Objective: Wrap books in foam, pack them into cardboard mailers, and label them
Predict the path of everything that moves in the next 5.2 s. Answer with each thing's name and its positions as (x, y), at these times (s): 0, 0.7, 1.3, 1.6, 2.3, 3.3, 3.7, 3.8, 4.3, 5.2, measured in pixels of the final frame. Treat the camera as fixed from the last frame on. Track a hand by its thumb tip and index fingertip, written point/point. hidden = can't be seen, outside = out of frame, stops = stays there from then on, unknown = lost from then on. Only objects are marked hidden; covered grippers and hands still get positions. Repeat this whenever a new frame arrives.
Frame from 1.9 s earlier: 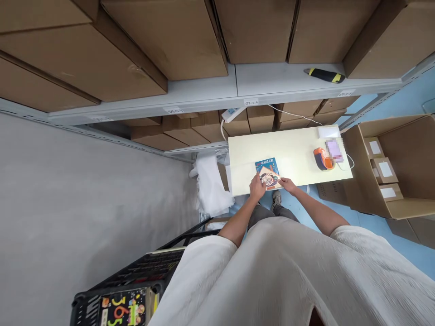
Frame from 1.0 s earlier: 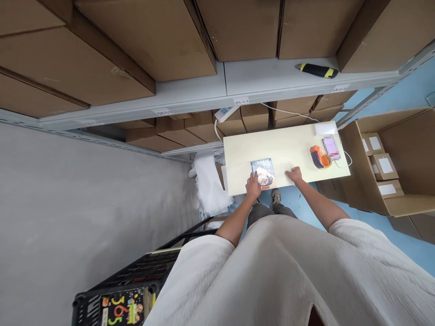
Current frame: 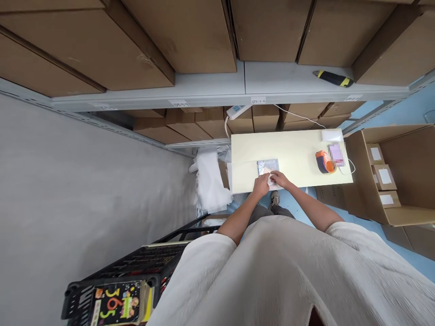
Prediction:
blue book in thin foam wrap: (269, 173) (269, 175) (255, 174) (247, 177) (246, 178) (246, 155) (244, 149) (244, 149) (243, 150) (249, 148)
left hand: (264, 183)/(270, 174) (269, 184)/(269, 176) (258, 179)/(254, 178) unknown
right hand: (273, 176)/(270, 173) (277, 169)/(279, 174) (259, 167)/(259, 175) (253, 178)/(254, 178) (253, 180)/(254, 177) (250, 158)/(251, 158) (248, 155)/(248, 153) (249, 155)/(248, 153) (253, 163)/(253, 160) (258, 179)/(254, 176)

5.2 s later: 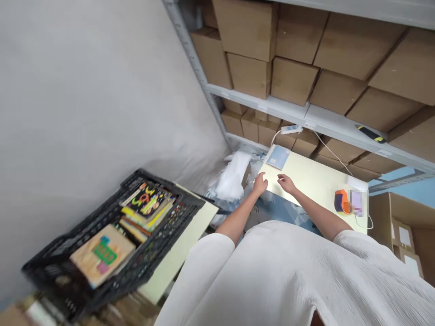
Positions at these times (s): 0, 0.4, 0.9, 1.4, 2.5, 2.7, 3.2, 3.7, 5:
brown cardboard mailer box: hidden outside outside outside outside outside outside outside (97, 282)
left hand: (266, 181)/(266, 173) (245, 204)/(243, 194) (183, 286)/(176, 273) outside outside outside outside outside outside/(121, 308)
right hand: (278, 180)/(276, 177) (256, 199)/(252, 196) (197, 261)/(191, 258) outside outside outside outside outside (149, 319)/(118, 317)

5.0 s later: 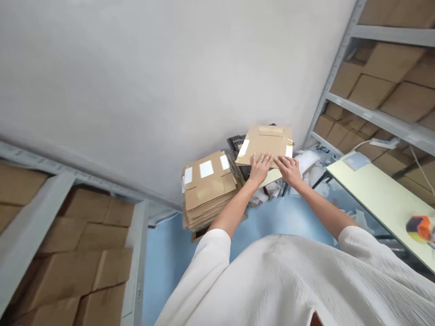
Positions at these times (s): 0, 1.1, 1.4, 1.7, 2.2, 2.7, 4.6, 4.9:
brown cardboard mailer box: (266, 146) (387, 165) (382, 163) (377, 165) (373, 169) (371, 172) (414, 160) (410, 163)
left hand: (266, 167)/(275, 156) (364, 173)/(376, 175) (359, 172)/(368, 177) (353, 171)/(361, 173) (349, 171)/(353, 169) (348, 176)/(346, 171) (393, 155)/(390, 155) (388, 161)/(387, 156)
right hand: (280, 169)/(274, 159) (375, 189)/(371, 176) (365, 184)/(364, 177) (366, 181)/(366, 178) (381, 182)/(380, 180) (382, 181)/(385, 180) unknown

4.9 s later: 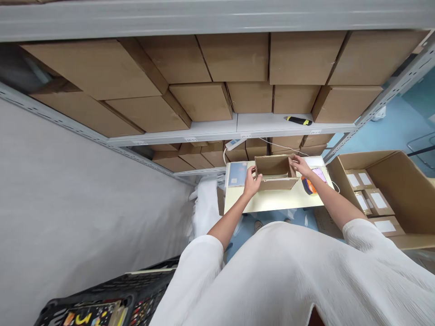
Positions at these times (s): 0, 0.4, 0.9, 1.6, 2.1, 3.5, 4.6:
orange and blue tape dispenser: (308, 186) (308, 186) (308, 186) (308, 186) (308, 186) (308, 181) (303, 163)
left hand: (261, 174)/(256, 166) (261, 177)/(257, 168) (263, 175)/(263, 170) (263, 171)/(255, 163) (264, 170)/(258, 167) (276, 185)/(277, 178) (273, 184)/(276, 177)
right hand: (289, 163)/(289, 157) (289, 158)/(290, 157) (289, 156)/(290, 160) (285, 164)/(288, 160) (289, 165)/(289, 160) (308, 180)/(308, 176) (308, 168)/(307, 168)

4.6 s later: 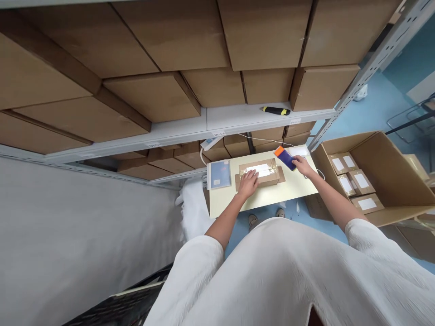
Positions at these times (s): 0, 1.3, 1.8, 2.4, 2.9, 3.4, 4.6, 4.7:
orange and blue tape dispenser: (285, 158) (261, 161) (265, 163) (259, 167) (256, 167) (250, 169) stops
left hand: (257, 182)/(260, 174) (257, 183)/(259, 176) (252, 161)/(250, 160) (248, 168)/(241, 165) (236, 172)/(227, 169) (234, 175)/(225, 173) (244, 178)/(241, 169) (245, 178)/(240, 165)
right hand: (291, 162)/(290, 161) (264, 170)/(268, 161) (266, 172)/(270, 163) (265, 174)/(266, 167) (265, 173)/(264, 165) (260, 174)/(261, 166) stops

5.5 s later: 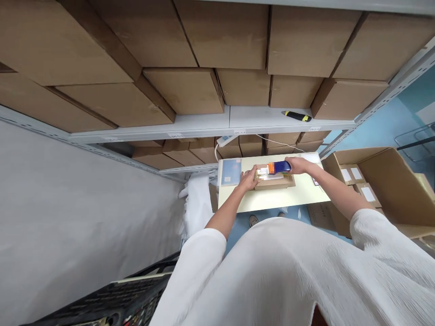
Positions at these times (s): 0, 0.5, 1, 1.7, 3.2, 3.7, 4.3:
orange and blue tape dispenser: (279, 168) (318, 168) (314, 167) (300, 171) (304, 172) (304, 178) (303, 179)
left hand: (260, 183)/(258, 166) (259, 181)/(258, 166) (258, 181)/(260, 167) (282, 175)/(276, 165) (281, 176)/(275, 166) (272, 179)/(272, 171) (267, 182)/(267, 174)
right hand: (285, 173)/(286, 166) (322, 174)/(323, 168) (317, 173)/(317, 167) (310, 174)/(304, 169) (304, 173)/(309, 174) (305, 183)/(306, 182) (301, 186)/(303, 185)

